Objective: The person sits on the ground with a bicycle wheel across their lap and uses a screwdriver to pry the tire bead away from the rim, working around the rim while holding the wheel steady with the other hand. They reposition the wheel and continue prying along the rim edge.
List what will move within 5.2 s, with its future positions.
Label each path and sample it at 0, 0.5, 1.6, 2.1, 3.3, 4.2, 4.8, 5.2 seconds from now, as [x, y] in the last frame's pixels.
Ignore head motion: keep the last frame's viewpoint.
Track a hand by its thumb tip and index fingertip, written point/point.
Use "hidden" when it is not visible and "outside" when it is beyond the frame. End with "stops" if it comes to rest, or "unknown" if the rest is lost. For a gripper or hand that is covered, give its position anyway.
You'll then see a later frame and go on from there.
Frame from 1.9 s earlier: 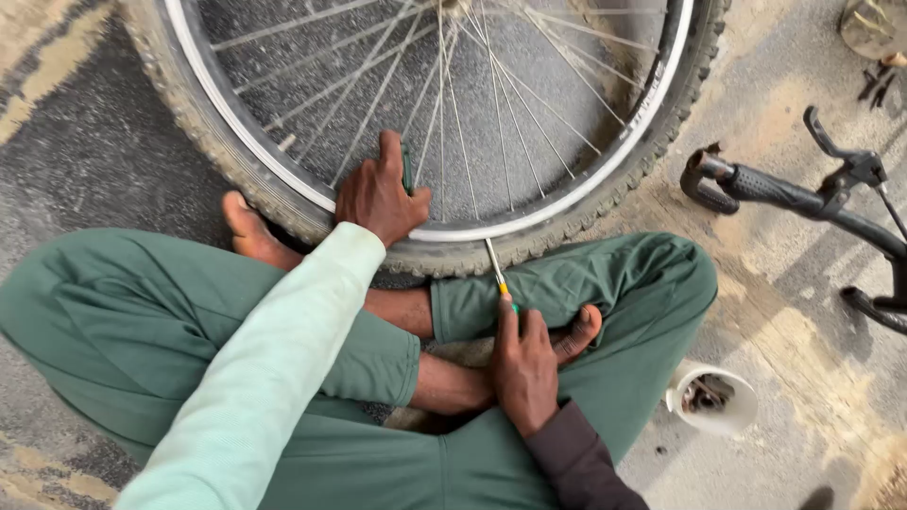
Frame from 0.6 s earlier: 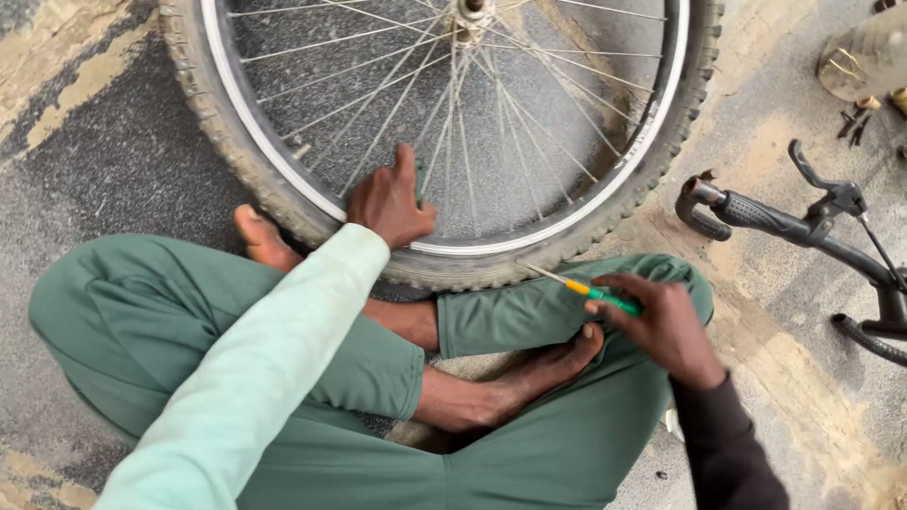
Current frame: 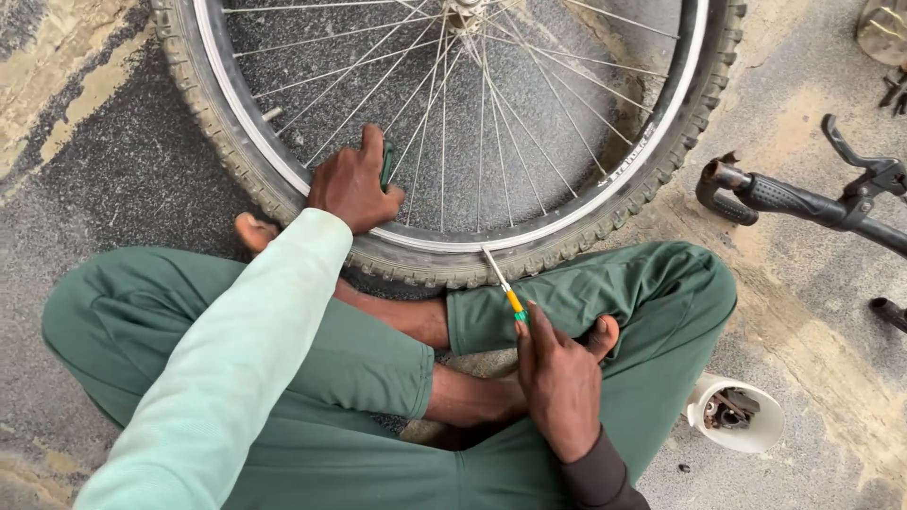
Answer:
bicycle wheel with knobby tire: [456, 21] [452, 42] [455, 39] [438, 17] outside [429, 1] outside outside
green and yellow screwdriver: [514, 302] [508, 305] [545, 231] [541, 502] [564, 289] [512, 290] [518, 227] [535, 198]
dark green screwdriver: [387, 166] [388, 167] [385, 157] [419, 136] [566, 259] stops
left hand: [391, 190]/[371, 138] [390, 193]/[369, 133] [407, 161]/[373, 145] [432, 147]/[408, 118] [485, 284]/[486, 213] [461, 289]/[466, 220] [459, 286]/[464, 223] [455, 279]/[463, 221]
right hand: [521, 329]/[528, 303] [501, 326]/[515, 306] [520, 191]/[562, 196] [540, 410]/[564, 442] [571, 325]/[573, 289] [510, 330]/[520, 292] [470, 144]/[535, 172] [541, 145]/[573, 155]

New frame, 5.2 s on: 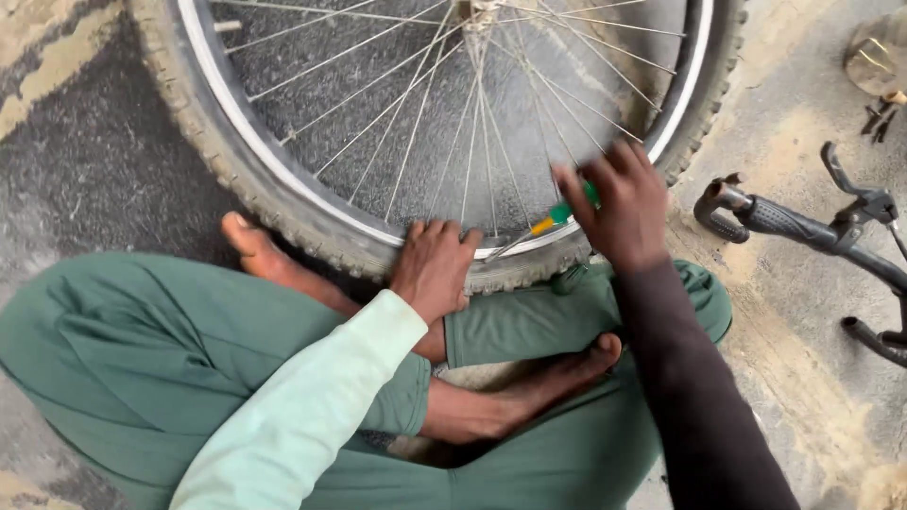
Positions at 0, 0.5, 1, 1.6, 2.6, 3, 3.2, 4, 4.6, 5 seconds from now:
bicycle wheel with knobby tire: [456, 21] [450, 29] [455, 39] [455, 19] [481, 3] [490, 10] [486, 22] stops
green and yellow screwdriver: [547, 224] [547, 313] [537, 315] hidden [570, 325] [554, 333] [545, 325] [508, 311] [535, 291] [528, 267]
left hand: [461, 299]/[470, 241] [466, 306]/[473, 241] [462, 302]/[472, 249] [463, 291]/[476, 239] [387, 262]/[406, 229] [464, 313]/[460, 229] [465, 304]/[461, 238] [449, 283]/[453, 241] [452, 272]/[453, 235] [454, 280]/[455, 237]
right hand: [555, 173]/[586, 184] [552, 343]/[564, 329] [538, 344]/[551, 342] [490, 178]/[529, 205] [579, 355]/[596, 333] [565, 368]/[581, 348] [552, 357]/[564, 337] [501, 348]/[516, 315] [504, 276]/[529, 266] [488, 248]/[522, 210]

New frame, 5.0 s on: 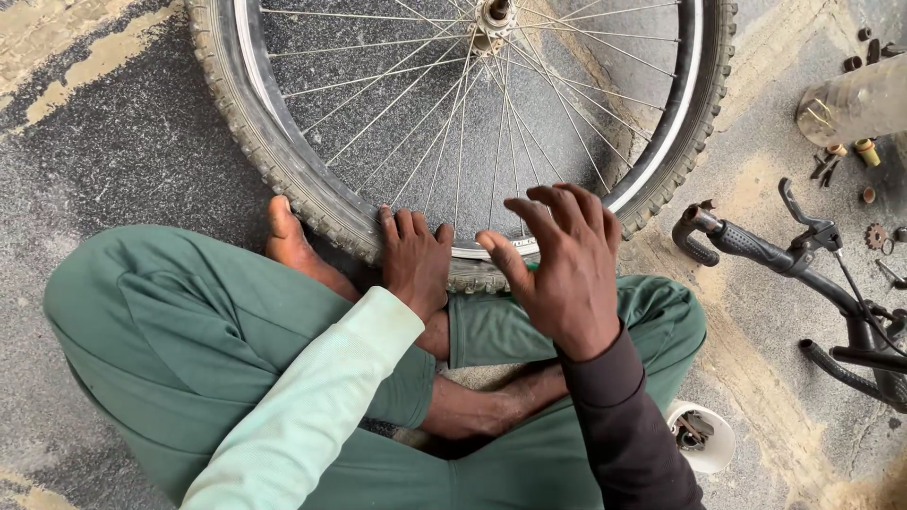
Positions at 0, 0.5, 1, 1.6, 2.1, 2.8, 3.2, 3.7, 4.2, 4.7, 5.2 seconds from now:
green and yellow screwdriver: [512, 261] [505, 231] [507, 192] [525, 308] [515, 311] [477, 315] [491, 302] [514, 291] [493, 268] [498, 261] [500, 239]
left hand: [431, 281]/[434, 238] [428, 275]/[430, 240] [431, 276]/[435, 237] [405, 246]/[393, 208] [409, 254]/[402, 193] [413, 287]/[404, 197] [407, 263]/[404, 199] [414, 260]/[405, 195] [414, 260]/[406, 195] [414, 262]/[407, 196] [412, 251]/[405, 196]
right hand: [479, 238]/[511, 205] [465, 145]/[502, 133] [494, 78]/[511, 110] [536, 348]/[547, 328] [517, 333]/[529, 331] [441, 348]/[463, 319] [448, 315]/[495, 276] [476, 256]/[506, 229] [489, 228]/[515, 213] [489, 199]/[513, 195] [481, 138]/[506, 146]

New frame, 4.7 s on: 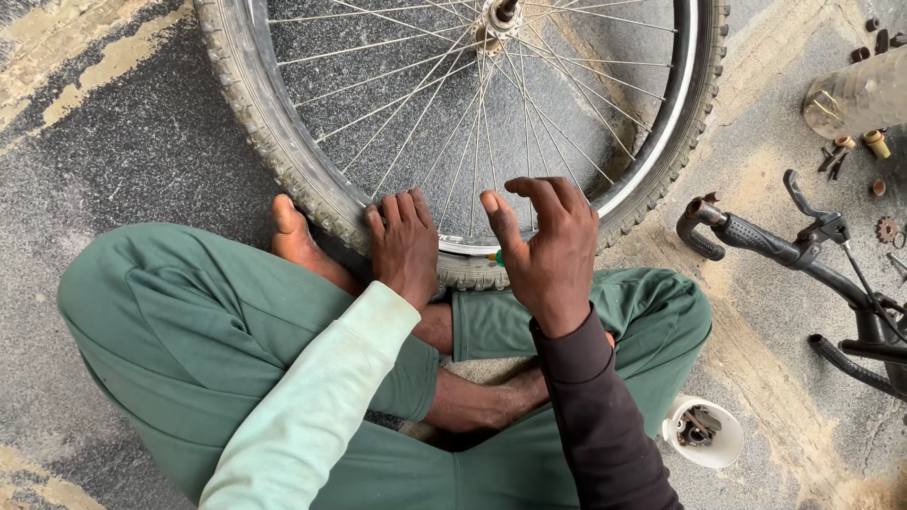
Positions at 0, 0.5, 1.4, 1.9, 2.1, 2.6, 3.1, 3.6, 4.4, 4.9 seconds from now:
green and yellow screwdriver: [496, 256] [498, 235] [532, 255] [533, 298] [535, 308] [512, 315] [514, 303] [545, 279] [542, 224] [496, 273]
left hand: [415, 261]/[407, 196] [413, 251]/[406, 196] [418, 242]/[404, 179] [428, 284]/[445, 225] [427, 308]/[453, 234] [437, 285]/[444, 239] [437, 269]/[443, 237] [439, 268]/[445, 238] [439, 268]/[443, 236] [443, 253]/[441, 233]
right hand: [486, 196]/[510, 192] [478, 136]/[503, 145] [558, 234]/[572, 242] [539, 312]/[554, 296] [541, 321]/[556, 313] [509, 328]/[524, 311] [503, 305]/[527, 286] [595, 233]/[600, 245] [575, 118]/[576, 150] [517, 261]/[525, 254]

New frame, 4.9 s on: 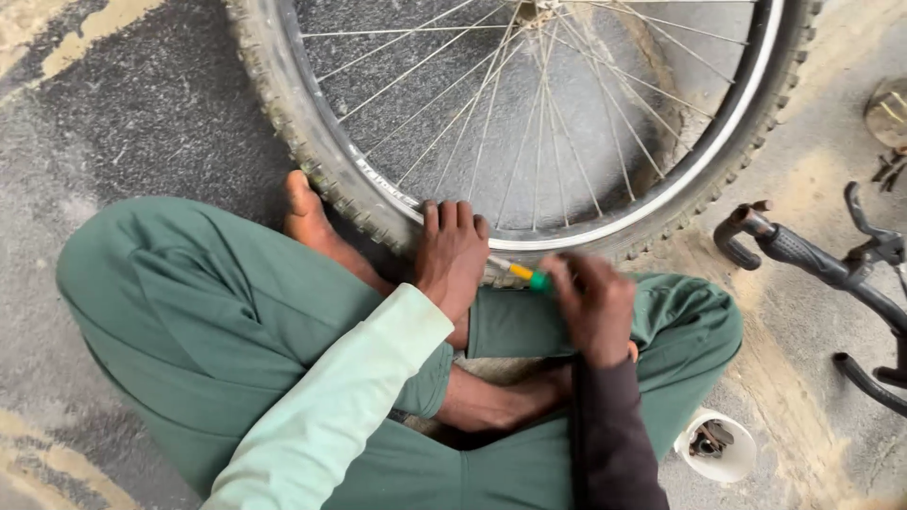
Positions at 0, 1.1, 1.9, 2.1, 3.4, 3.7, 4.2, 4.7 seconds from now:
bicycle wheel with knobby tire: [527, 20] [522, 10] [534, 9] [545, 9] [526, 16] [528, 16] [522, 21] [528, 15]
green and yellow screwdriver: [526, 273] [535, 313] [578, 223] [591, 260] [544, 323] [533, 314] [569, 284] [571, 260]
left hand: [469, 244]/[469, 222] [467, 258]/[471, 229] [470, 254]/[473, 228] [474, 249]/[475, 228] [498, 296]/[509, 233] [496, 293]/[505, 237] [496, 288]/[508, 232] [493, 283]/[507, 231]
right hand: [551, 264]/[560, 257] [515, 326]/[544, 313] [641, 117]/[630, 153] [679, 210]/[658, 219] [533, 347]/[561, 331] [504, 341]/[546, 313] [595, 244]/[605, 245] [605, 176]/[609, 186]

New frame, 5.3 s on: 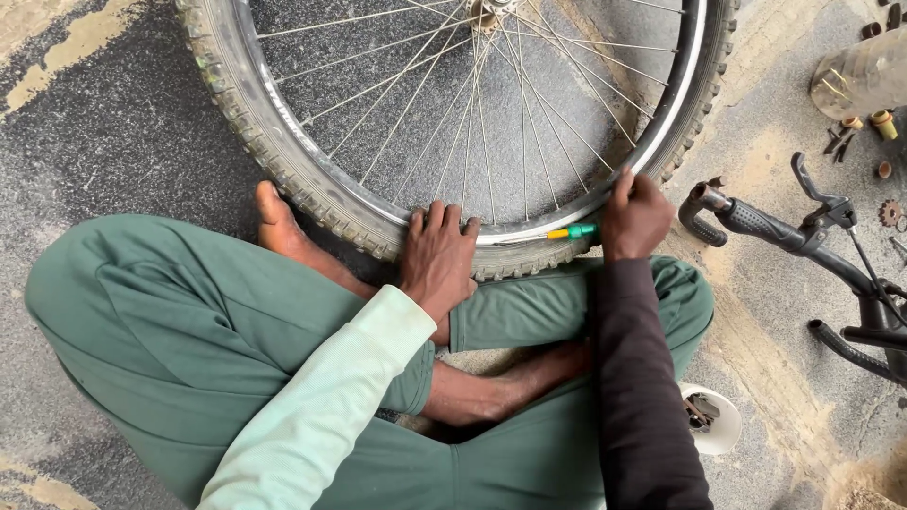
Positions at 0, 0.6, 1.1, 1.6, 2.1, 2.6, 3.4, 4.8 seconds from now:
bicycle wheel with knobby tire: [471, 17] [462, 23] [472, 27] [455, 32] [456, 34] [464, 34] [468, 42] [468, 28]
green and yellow screwdriver: [563, 232] [555, 279] [560, 301] [523, 300] [532, 292] [537, 265] [563, 214] [556, 294]
left hand: [467, 281]/[474, 223] [429, 258]/[429, 220] [456, 281]/[491, 226] [464, 278]/[489, 226] [463, 289]/[489, 223] [466, 288]/[491, 225] [494, 259]/[491, 239] [455, 225]/[457, 203]
right hand: [638, 165]/[623, 189] [562, 289]/[581, 266] [562, 321]/[574, 297] [513, 320]/[527, 304] [515, 292]/[536, 288] [550, 231]/[560, 241] [593, 96]/[595, 128] [562, 325]/[561, 291]

